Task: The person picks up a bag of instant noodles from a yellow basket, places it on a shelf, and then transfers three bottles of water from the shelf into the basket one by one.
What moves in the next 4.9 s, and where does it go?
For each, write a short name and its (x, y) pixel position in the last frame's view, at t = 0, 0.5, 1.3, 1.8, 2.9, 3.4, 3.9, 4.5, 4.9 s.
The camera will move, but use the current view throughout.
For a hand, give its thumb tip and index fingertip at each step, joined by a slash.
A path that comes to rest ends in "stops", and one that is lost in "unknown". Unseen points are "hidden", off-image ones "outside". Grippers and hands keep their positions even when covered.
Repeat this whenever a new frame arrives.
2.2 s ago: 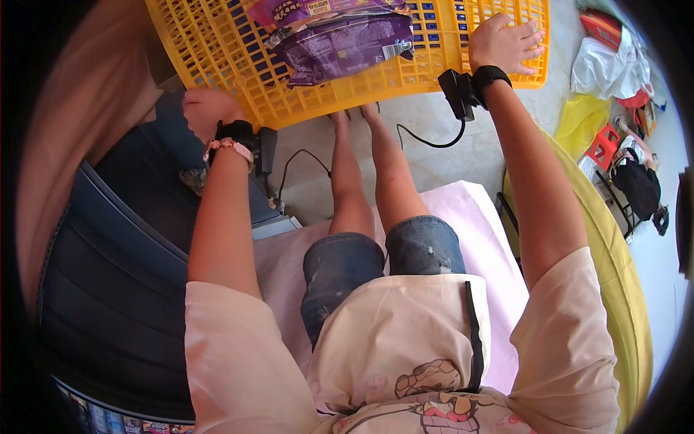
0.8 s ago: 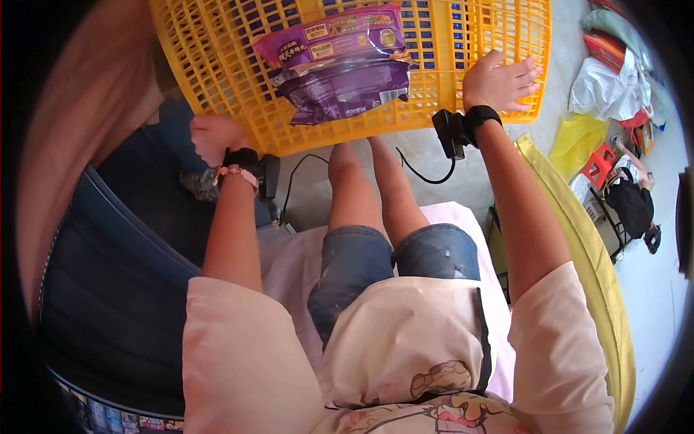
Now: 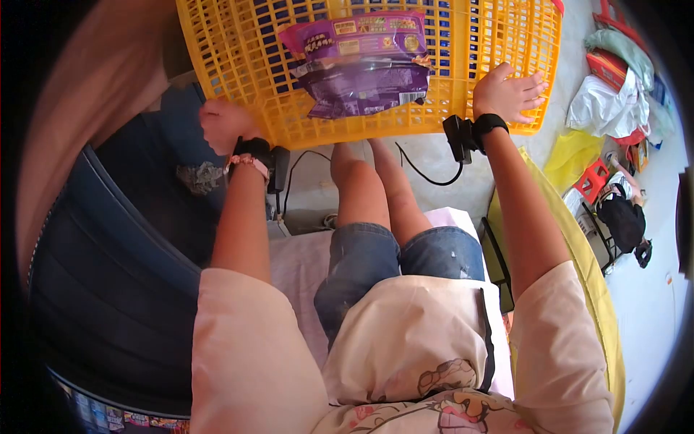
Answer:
purple instant noodle bag: (359, 65) (359, 65) (359, 65) (359, 65) (335, 72) (330, 76) (324, 83) (320, 79) (380, 42)
left hand: (206, 103)/(220, 107) (204, 105)/(218, 110) (301, 20)/outside (321, 20)/(321, 22) (303, 113)/(294, 94) (303, 122)/(300, 120) (301, 137)/(303, 131) (294, 119)/(298, 112) (268, 112)/(271, 84)

